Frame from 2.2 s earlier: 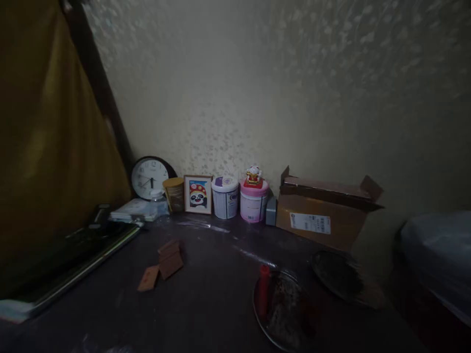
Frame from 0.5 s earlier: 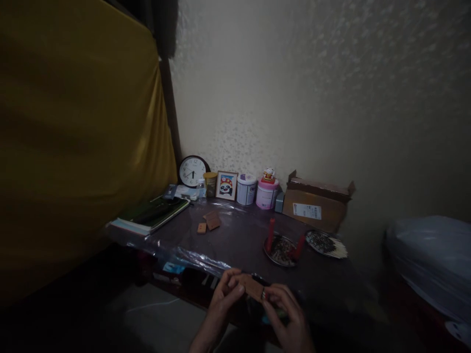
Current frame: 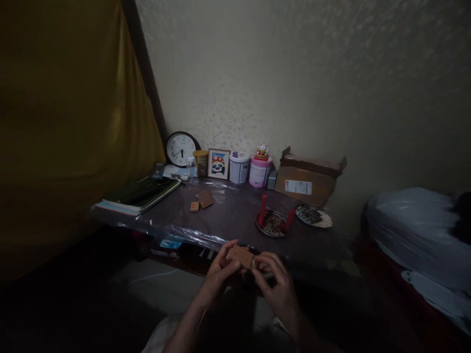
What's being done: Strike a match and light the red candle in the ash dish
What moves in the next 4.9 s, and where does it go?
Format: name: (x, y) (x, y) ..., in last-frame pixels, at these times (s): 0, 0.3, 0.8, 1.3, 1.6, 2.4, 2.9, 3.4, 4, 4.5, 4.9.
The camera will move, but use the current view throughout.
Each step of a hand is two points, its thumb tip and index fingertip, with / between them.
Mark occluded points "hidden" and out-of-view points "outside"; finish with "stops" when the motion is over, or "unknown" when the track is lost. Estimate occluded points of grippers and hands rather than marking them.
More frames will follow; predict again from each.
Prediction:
small brown matchbox: (241, 257) (242, 258) (241, 258) (240, 257) (243, 259) (248, 263) (249, 264) (244, 258) stops
left hand: (240, 262)/(238, 241) (239, 262)/(238, 242) (240, 264)/(238, 241) (240, 264)/(237, 242) (244, 266)/(240, 243) (250, 273)/(247, 249) (251, 274)/(249, 250) (245, 265)/(240, 243) (240, 262)/(237, 244) (239, 258)/(241, 244) (239, 256)/(244, 245)
right hand: (256, 269)/(255, 261) (257, 269)/(255, 263) (257, 271)/(254, 264) (258, 270)/(255, 264) (260, 267)/(256, 265) (261, 267)/(259, 271) (263, 270)/(261, 273) (266, 267)/(266, 270) (264, 265)/(267, 269) (260, 269)/(263, 272) (257, 270)/(260, 272)

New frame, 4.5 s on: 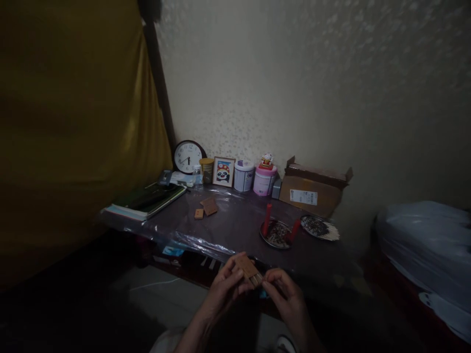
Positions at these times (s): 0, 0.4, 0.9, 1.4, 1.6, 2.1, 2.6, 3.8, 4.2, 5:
left hand: (242, 270)/(244, 254) (242, 267)/(247, 256) (244, 269)/(249, 258) (244, 271)/(247, 259) (244, 270)/(245, 257) (248, 274)/(251, 263) (253, 283)/(254, 267) (252, 282)/(253, 268) (250, 279)/(253, 268) (251, 277)/(252, 271)
right hand: (264, 282)/(267, 286) (261, 283)/(264, 285) (261, 281)/(263, 285) (261, 281)/(263, 284) (261, 281)/(264, 284) (261, 281)/(264, 284) (261, 280)/(264, 285) (268, 274)/(270, 280) (269, 269)/(272, 258) (272, 264)/(271, 262)

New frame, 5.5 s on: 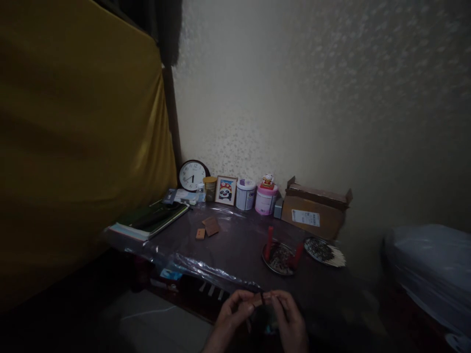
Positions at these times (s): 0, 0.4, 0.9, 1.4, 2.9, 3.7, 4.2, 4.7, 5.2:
small brown matchbox: (256, 300) (255, 299) (256, 301) (255, 301) (249, 303) (249, 308) (248, 308) stops
left hand: (251, 306)/(252, 300) (250, 306)/(251, 301) (249, 306)/(250, 303) (249, 305)/(250, 304) (241, 312)/(243, 304) stops
right hand: (272, 297)/(270, 298) (271, 298)/(267, 299) (271, 299)/(266, 301) (269, 300)/(265, 301) (269, 312)/(262, 307) (266, 314)/(261, 307) (266, 314)/(260, 310) (272, 313)/(265, 309) (277, 299)/(272, 295)

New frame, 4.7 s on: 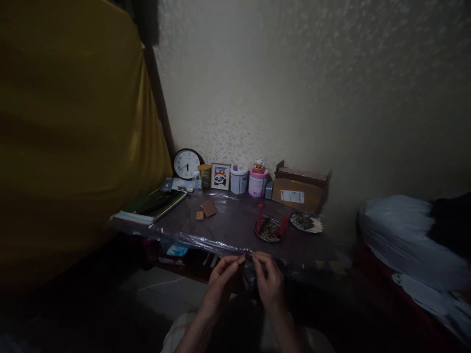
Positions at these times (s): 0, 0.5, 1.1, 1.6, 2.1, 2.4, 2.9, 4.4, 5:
small brown matchbox: (241, 260) (241, 258) (230, 262) (225, 265) (224, 266) (224, 267) (227, 265) (238, 224) (235, 224)
wooden matchstick: hidden (257, 251) (263, 250) (261, 247) (263, 243) (266, 240) (270, 232) (272, 207) (272, 208)
left hand: (237, 264)/(239, 260) (236, 263)/(239, 259) (225, 265)/(227, 262) (220, 269)/(223, 265) (220, 269)/(223, 266) (220, 268)/(223, 266) (222, 266)/(226, 264) (234, 226)/(236, 225) (230, 226)/(232, 225)
right hand: (259, 262)/(254, 260) (264, 255)/(261, 253) (269, 253)/(267, 251) (269, 251)/(266, 252) (271, 247)/(269, 246) (274, 243)/(273, 242) (278, 234)/(276, 234) (278, 207)/(279, 208) (277, 208)/(278, 209)

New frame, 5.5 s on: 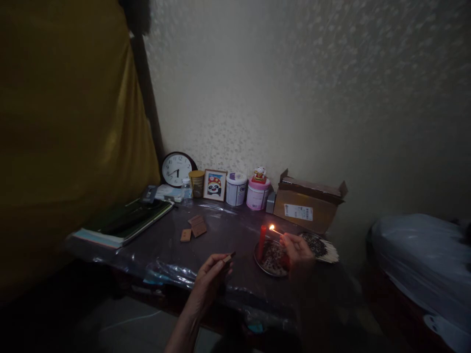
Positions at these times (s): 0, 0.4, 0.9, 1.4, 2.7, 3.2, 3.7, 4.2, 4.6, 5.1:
wooden matchstick: (277, 231) (274, 232) (272, 231) (272, 232) (271, 225) stops
right hand: (284, 236)/(285, 236) (282, 237)/(282, 236) (279, 237)/(280, 236) (278, 236)/(280, 236) (277, 227)/(277, 229) stops

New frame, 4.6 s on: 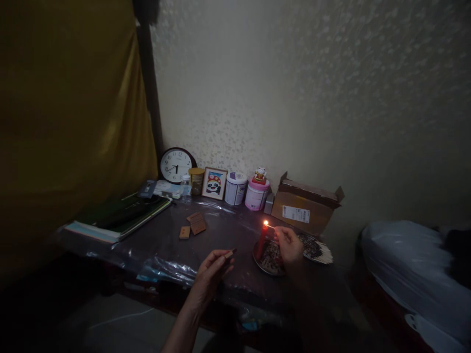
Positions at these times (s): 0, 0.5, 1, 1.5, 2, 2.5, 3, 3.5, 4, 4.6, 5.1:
wooden matchstick: (271, 227) (272, 227) (271, 227) (271, 227) (271, 226) (274, 224) (315, 241) (290, 267) (334, 262) (332, 264) (383, 273)
right hand: (276, 228)/(275, 230) (277, 228)/(277, 230) (277, 228)/(275, 230) (276, 228)/(275, 230) (276, 227)/(275, 229) (282, 225)/(280, 228) (298, 236)/(295, 250) (299, 264)/(297, 270) (344, 269)/(340, 270) (341, 269)/(338, 270) (353, 266)/(345, 268)

